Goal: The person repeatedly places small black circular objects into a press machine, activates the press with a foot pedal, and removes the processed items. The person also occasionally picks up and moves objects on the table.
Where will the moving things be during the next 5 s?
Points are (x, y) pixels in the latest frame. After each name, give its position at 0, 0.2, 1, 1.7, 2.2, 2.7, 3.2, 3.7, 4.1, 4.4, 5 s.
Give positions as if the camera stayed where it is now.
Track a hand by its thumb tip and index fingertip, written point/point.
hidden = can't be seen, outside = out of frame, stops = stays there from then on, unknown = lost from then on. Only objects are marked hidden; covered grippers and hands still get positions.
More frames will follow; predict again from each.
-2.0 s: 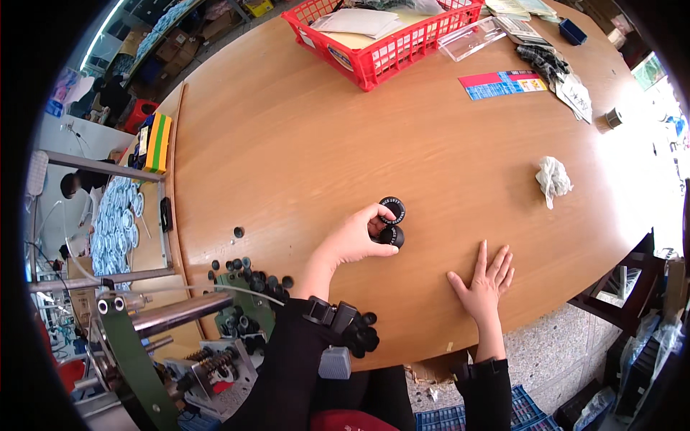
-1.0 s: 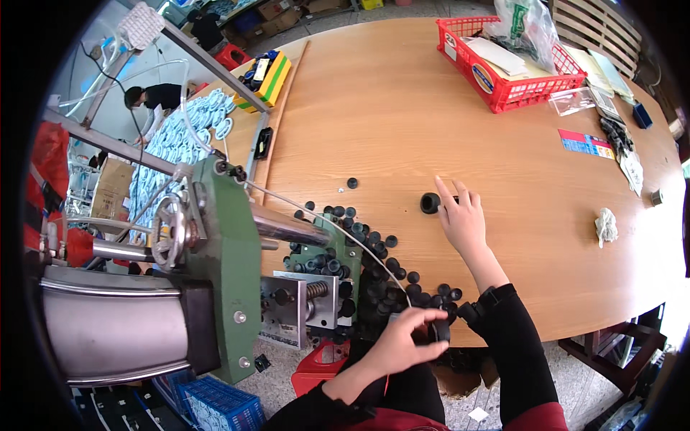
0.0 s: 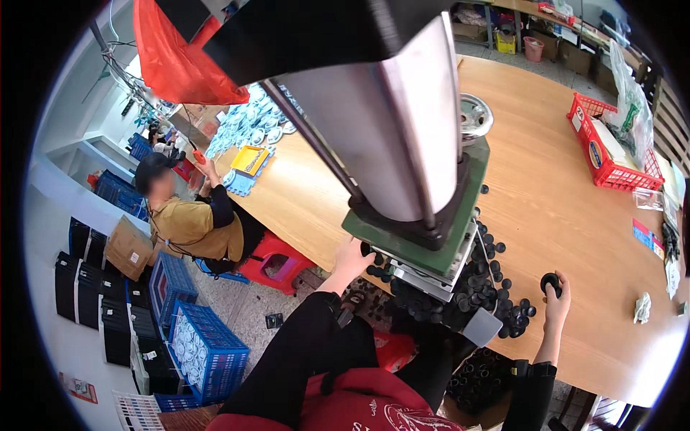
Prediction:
black rubber toy tire: (367, 249) (388, 237) (377, 232) (366, 228) stops
black rubber toy tire: (551, 284) (559, 300) (555, 328) (537, 357) (539, 384) (556, 327) (404, 320) (391, 263) (416, 260) (433, 260) (436, 258)
black rubber toy tire: (551, 287) (554, 304) (542, 334) (526, 361) (530, 390) (546, 336) (403, 332) (530, 335) (555, 321) (537, 322) (540, 324)
left hand: (372, 256)/(366, 237) (390, 244)/(385, 225) (409, 256)/(409, 226) (374, 359)/(372, 358) (381, 368)/(391, 362) (400, 349)/(401, 347) (382, 314)/(404, 306) (382, 276)/(395, 252) (411, 278)/(409, 251) (431, 275)/(428, 254) (436, 277)/(431, 251)
right hand: (549, 285)/(557, 271) (552, 301)/(560, 288) (543, 320)/(556, 310) (524, 349)/(543, 342) (529, 376)/(543, 374) (548, 321)/(555, 315) (390, 324)/(394, 313) (520, 330)/(538, 326) (547, 315)/(571, 316) (519, 328)/(541, 321) (483, 329)/(502, 322)

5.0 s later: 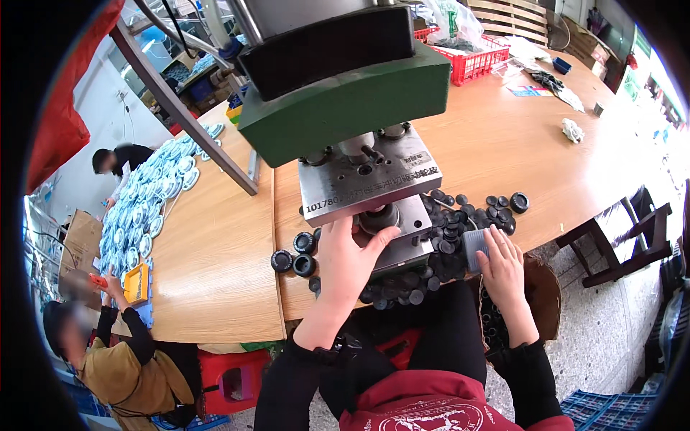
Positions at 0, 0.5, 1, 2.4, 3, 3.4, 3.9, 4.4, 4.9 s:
black rubber toy tire: (304, 242) (304, 242) (305, 242) (355, 229) (373, 222) (379, 221) (382, 227) (388, 222) (492, 283)
black rubber toy tire: (304, 265) (304, 265) (304, 265) (304, 265) (304, 265) (304, 265) (307, 266) (296, 257) (357, 237)
left hand: (397, 228)/(369, 206) (301, 270)/(284, 252) (316, 250)/(299, 235) (387, 240)/(350, 211) (399, 224)/(374, 209) (399, 229)/(366, 203) (308, 282)/(303, 257) (307, 272)/(288, 238) (367, 256)/(348, 221)
right hand: (480, 253)/(489, 231) (470, 259)/(484, 234) (454, 264)/(460, 245) (494, 282)/(505, 258) (489, 265)/(492, 246) (477, 253)/(485, 231) (471, 255)/(479, 231) (366, 227)/(389, 200) (481, 292)/(498, 266)

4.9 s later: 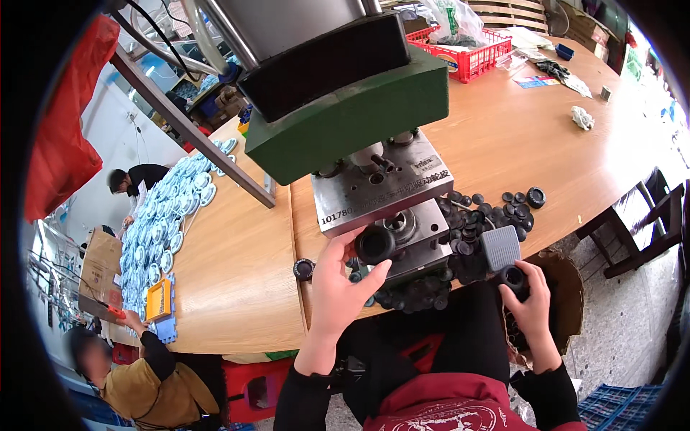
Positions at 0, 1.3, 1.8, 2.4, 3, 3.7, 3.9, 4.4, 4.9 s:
black rubber toy tire: (304, 269) (308, 270) (296, 262) (334, 302) (363, 238) (396, 214) (394, 216) (390, 220) (386, 224)
black rubber toy tire: (375, 244) (389, 219) (389, 219) (436, 222) hidden hidden hidden hidden hidden
left hand: (386, 262)/(365, 228) (310, 271)/(292, 249) (301, 270)/(286, 255) (350, 318)/(329, 276) (386, 246)/(360, 216) (429, 221)/(394, 200) (436, 214)/(400, 195) (436, 219)/(399, 200) (418, 223)/(382, 206)
right hand: (502, 291)/(517, 264) (484, 259)/(496, 235) (469, 255)/(475, 233) (424, 240)/(438, 205) (534, 300)/(545, 277) (533, 290)/(533, 277) (533, 287)/(533, 275) (545, 268)/(542, 256) (497, 256)/(504, 228)

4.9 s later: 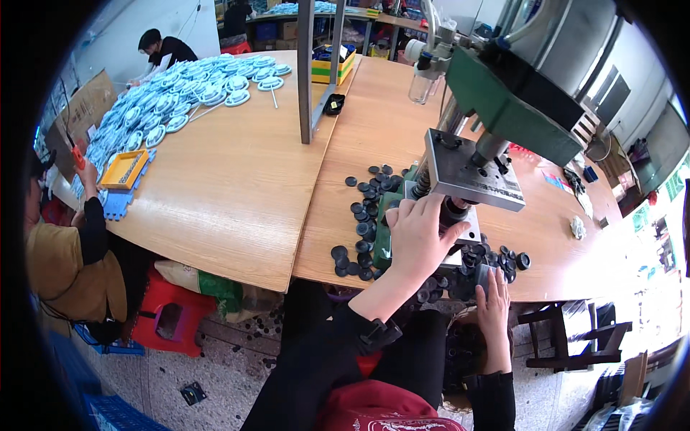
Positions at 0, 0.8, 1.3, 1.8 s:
left hand: (463, 226)/(446, 197) (385, 254)/(374, 233) (389, 248)/(388, 239) (374, 263)/(376, 256)

